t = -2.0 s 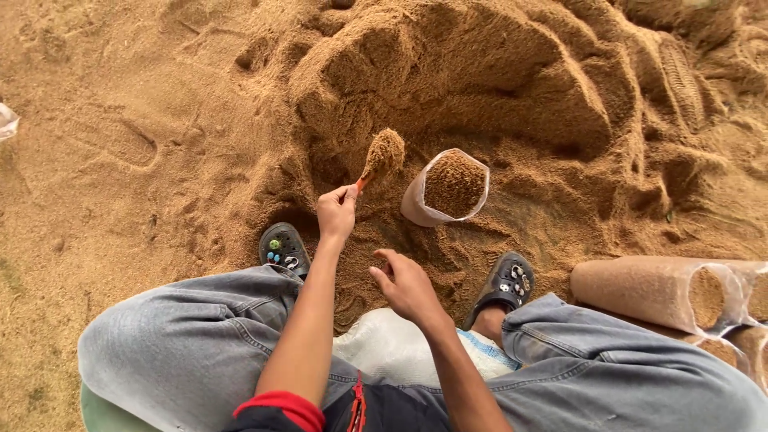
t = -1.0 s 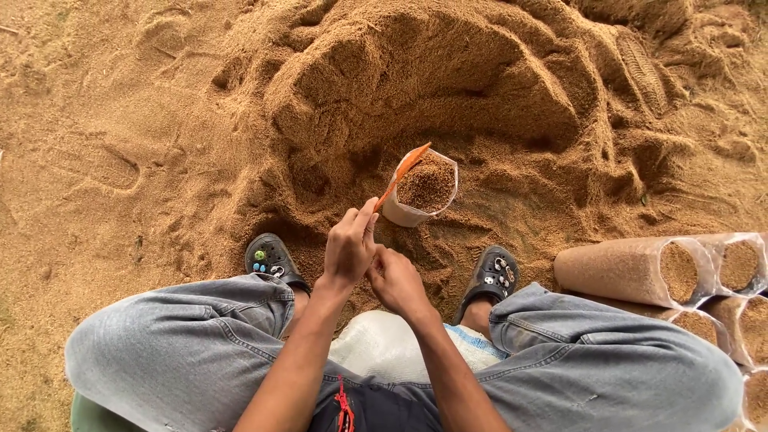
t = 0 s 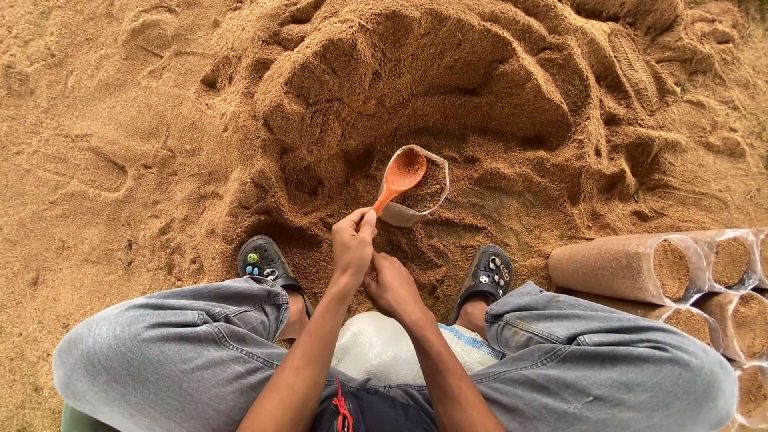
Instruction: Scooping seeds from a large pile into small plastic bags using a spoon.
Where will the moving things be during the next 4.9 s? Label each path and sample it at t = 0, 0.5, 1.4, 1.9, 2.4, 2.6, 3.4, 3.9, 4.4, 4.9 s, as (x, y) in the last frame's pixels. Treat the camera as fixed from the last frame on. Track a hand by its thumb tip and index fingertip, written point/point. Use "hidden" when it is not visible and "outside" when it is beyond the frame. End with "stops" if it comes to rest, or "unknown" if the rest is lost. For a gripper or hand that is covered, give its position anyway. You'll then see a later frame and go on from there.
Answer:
orange plastic spoon: (395, 184) (405, 187) (456, 184) (506, 166) (507, 175) (529, 190) (465, 147) (444, 157) (516, 207) (483, 188)
left hand: (373, 214)/(384, 210) (378, 218)/(389, 216) (411, 214)/(417, 235) (402, 179)/(397, 198) (386, 181)/(390, 200) (383, 183)/(389, 201) (385, 172)/(390, 192) (382, 173)/(386, 191) (393, 175)/(390, 199) (399, 177)/(393, 200)
right hand: (365, 280)/(368, 278) (369, 278)/(371, 280) (419, 202)/(397, 212) (498, 181)/(483, 184) (493, 201)/(500, 192) (513, 211)/(507, 208) (479, 167)/(468, 179) (479, 184)/(470, 179) (496, 229)/(500, 224) (469, 214)/(462, 209)

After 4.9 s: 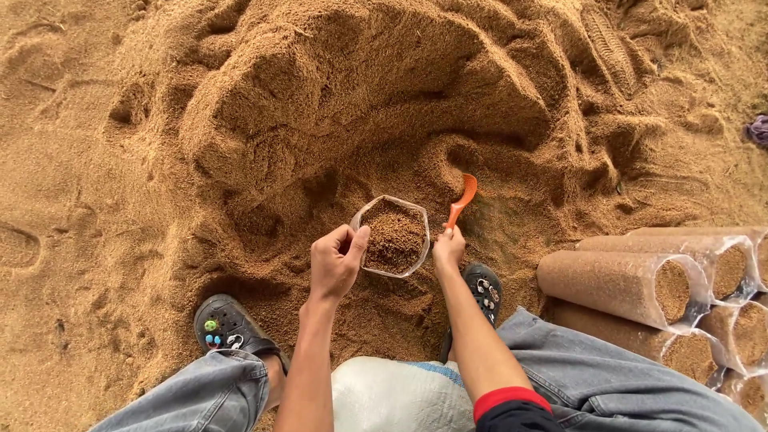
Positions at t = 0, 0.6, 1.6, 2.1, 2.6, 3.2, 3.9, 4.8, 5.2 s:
orange plastic spoon: (462, 202) (434, 186) (508, 172) (468, 167) (408, 175) (425, 204) (408, 238) (408, 228) (400, 240)
left hand: (369, 229)/(366, 256) (358, 231)/(363, 249) (347, 233)/(356, 248) (348, 236)/(355, 251) (352, 232)/(359, 249) (351, 235)/(348, 243) (356, 238)/(360, 247) (357, 235)/(362, 244) (354, 230)/(359, 246)
right hand: (451, 232)/(442, 227) (454, 201)/(443, 221) (497, 196)/(495, 192) (471, 198)/(462, 194) (429, 187)/(419, 202) (472, 224)/(461, 231) (444, 253)/(439, 259) (446, 252)/(440, 260) (438, 257)/(433, 265)

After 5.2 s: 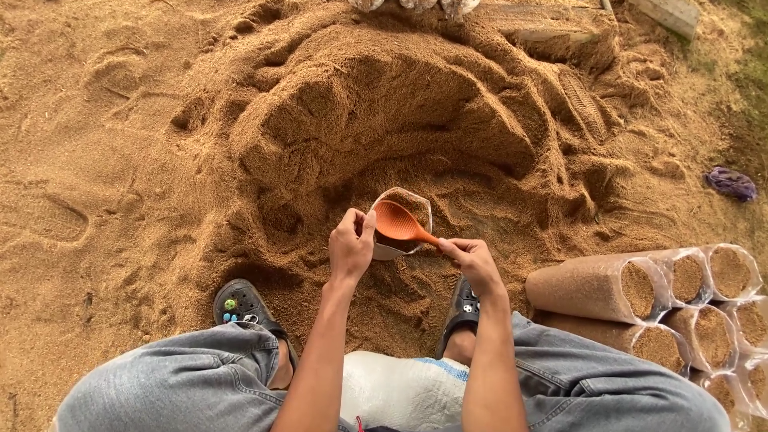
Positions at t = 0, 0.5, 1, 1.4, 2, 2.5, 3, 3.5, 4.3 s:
orange plastic spoon: (408, 227) (446, 187) (444, 176) (743, 136) (671, 320) (618, 362) (636, 372) (616, 358) (649, 370)
clear plastic bag filled with seeds: (400, 224) (399, 224) (402, 222) (558, 202) (606, 342) (588, 366) (591, 367) (582, 365) (599, 369)
left hand: (371, 213)/(373, 229) (373, 212)/(371, 231) (368, 211)/(371, 222) (495, 167)/(483, 184) (597, 297)/(581, 304) (575, 333)/(559, 337) (590, 347)/(561, 342) (559, 352)/(538, 344) (603, 358)/(587, 344)
right hand: (439, 242)/(434, 250) (461, 225)/(445, 234) (446, 215)/(435, 223) (659, 208)/(633, 238) (650, 364)/(639, 372) (605, 398)/(598, 410) (619, 396)/(617, 411) (609, 391)/(606, 400) (634, 396)/(630, 407)

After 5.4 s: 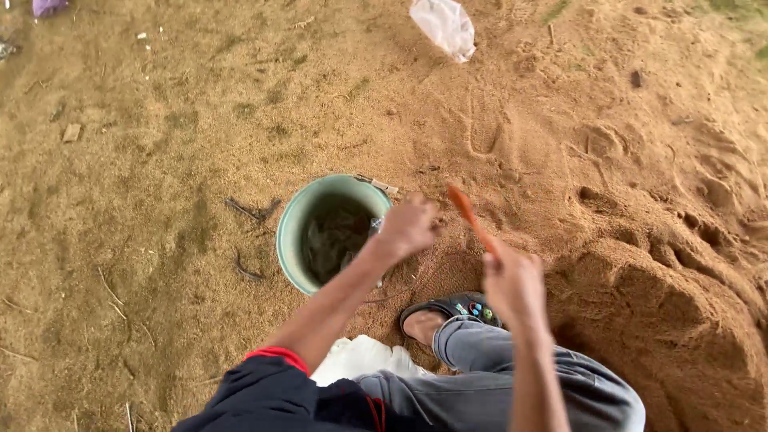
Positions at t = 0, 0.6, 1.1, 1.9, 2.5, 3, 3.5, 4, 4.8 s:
orange plastic spoon: (469, 217) (381, 215) (381, 180) (498, 161) outside outside outside outside outside
crumpled clear plastic bag: hidden hidden (352, 210) (428, 189) outside outside outside outside outside
left hand: (438, 234)/(435, 218) (367, 243)/(354, 237) (343, 234)/(347, 235) (403, 187)/(425, 174) outside outside/(740, 234) outside outside outside
right hand: (488, 259)/(476, 234) (403, 228)/(402, 225) (412, 204)/(408, 199) (493, 200)/(512, 189) outside outside outside outside outside

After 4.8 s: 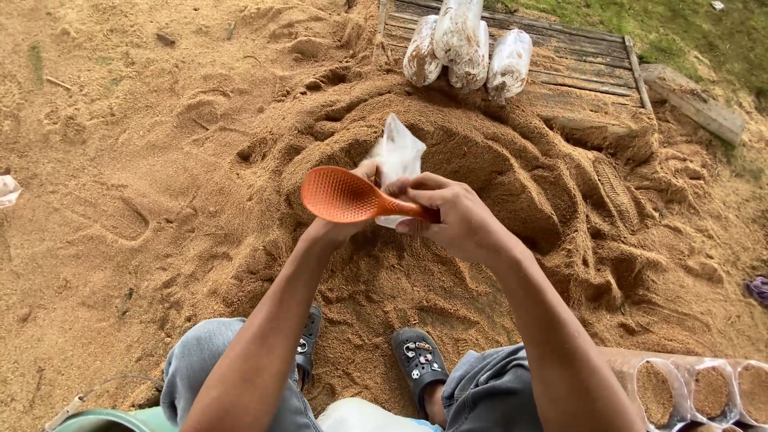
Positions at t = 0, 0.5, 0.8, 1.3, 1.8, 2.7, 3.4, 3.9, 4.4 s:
orange plastic spoon: (364, 200) (400, 189) (390, 185) (385, 165) (440, 121) (416, 153) (399, 148) (468, 194) (451, 206)
crumpled clear plastic bag: (396, 166) (396, 180) (398, 171) (380, 190) (337, 168) (398, 186) (395, 190) (381, 226) (374, 220)
left hand: (394, 190)/(391, 185) (354, 195)/(350, 186) (362, 176)/(355, 174) (341, 166)/(338, 171) (322, 157)/(317, 169) (341, 177)/(350, 172) (356, 173)/(381, 166) (341, 219)/(371, 201) (348, 222)/(362, 205)
right hand: (396, 231)/(395, 204) (437, 203)/(444, 204) (427, 204)/(432, 200) (415, 189)/(412, 168) (456, 168)/(452, 162) (446, 185)/(444, 202) (432, 170)/(438, 198) (484, 221)/(476, 206) (449, 227)/(450, 220)

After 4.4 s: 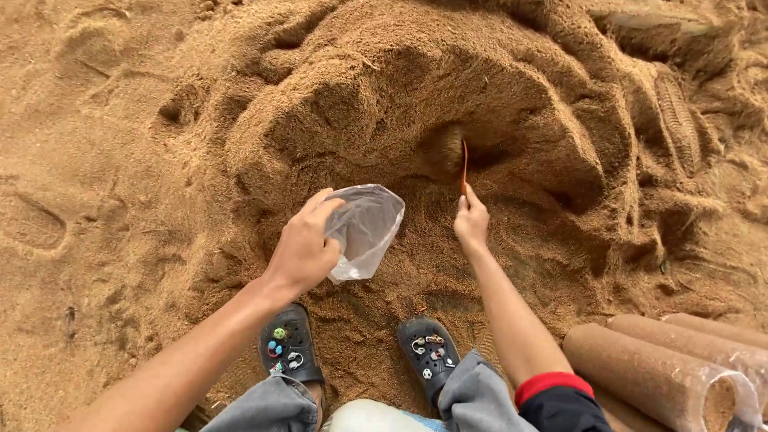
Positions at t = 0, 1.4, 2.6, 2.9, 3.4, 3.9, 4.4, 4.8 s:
orange plastic spoon: (464, 168) (491, 141) (448, 157) (430, 144) (456, 162) (433, 191) (419, 170) (503, 151)
crumpled clear plastic bag: (362, 230) (384, 188) (387, 187) (384, 184) (383, 187) (384, 184) (382, 191) (377, 185)
left hand: (324, 241)/(342, 206) (357, 206)/(366, 162) (343, 210)/(363, 162) (349, 208)/(365, 174) (339, 209)/(359, 161) (344, 202)/(361, 153) (348, 193)/(357, 145) (344, 198)/(350, 149)
right hand: (462, 198)/(462, 185) (494, 190)/(497, 165) (477, 182)/(464, 188) (470, 185)/(460, 171) (460, 201)/(460, 181) (443, 207)/(430, 206) (458, 198)/(450, 195) (495, 187)/(501, 174)

